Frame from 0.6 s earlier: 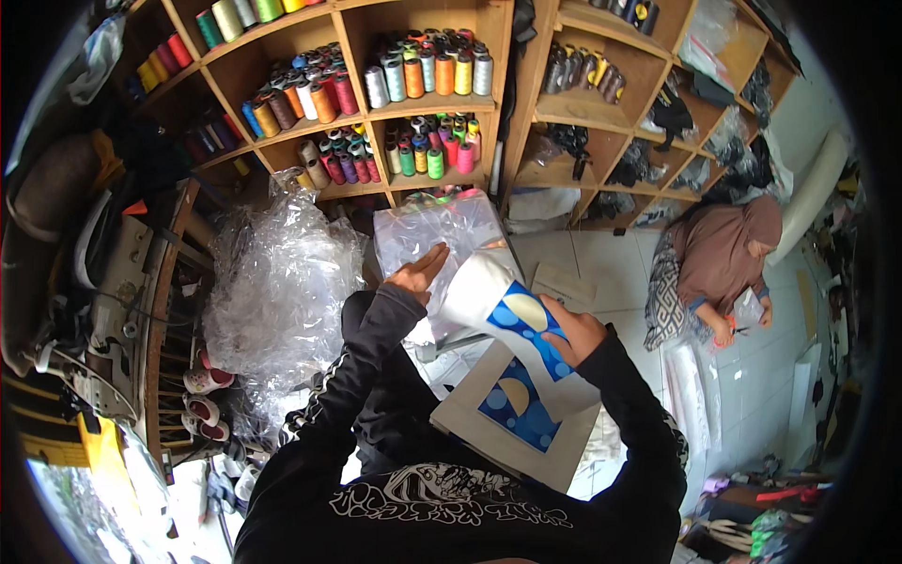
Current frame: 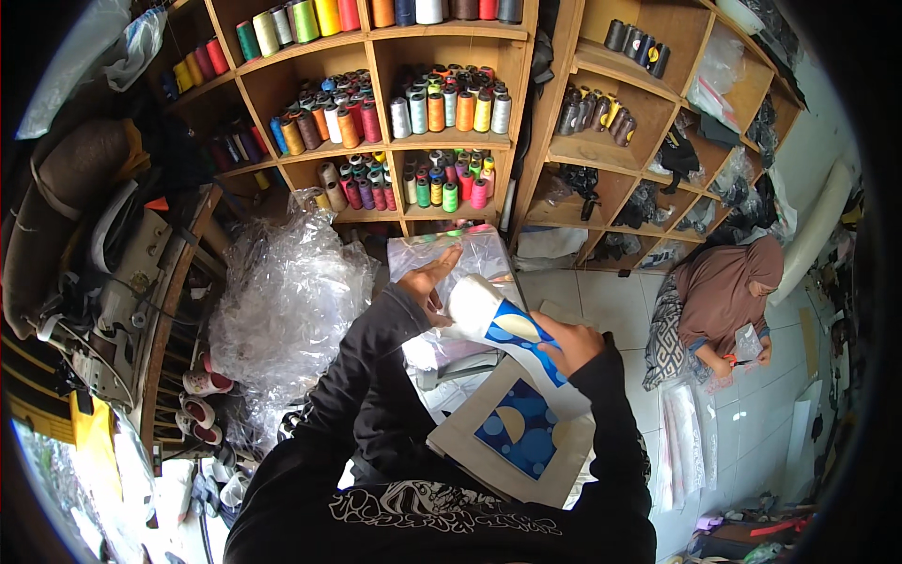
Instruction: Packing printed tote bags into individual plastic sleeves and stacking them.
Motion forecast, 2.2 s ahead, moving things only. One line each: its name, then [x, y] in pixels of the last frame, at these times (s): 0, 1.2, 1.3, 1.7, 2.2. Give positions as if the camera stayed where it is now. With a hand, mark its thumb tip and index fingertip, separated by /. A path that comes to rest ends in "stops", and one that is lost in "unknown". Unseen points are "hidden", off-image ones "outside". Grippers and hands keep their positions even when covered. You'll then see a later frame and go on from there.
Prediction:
white tote bag with blue print: [517, 331] [515, 309] [511, 294] [510, 280] [537, 372]
clear plastic sleeve: [454, 268] [463, 236] [468, 222] [469, 210] [513, 277]
left hand: [443, 320]/[457, 248] [473, 285]/[514, 260] [477, 299]/[519, 282] [430, 261]/[404, 232] [477, 341]/[484, 308]
right hand: [544, 348]/[537, 315] [531, 318]/[553, 260] [532, 306]/[550, 253] [537, 303]/[553, 274] [537, 406]/[567, 382]

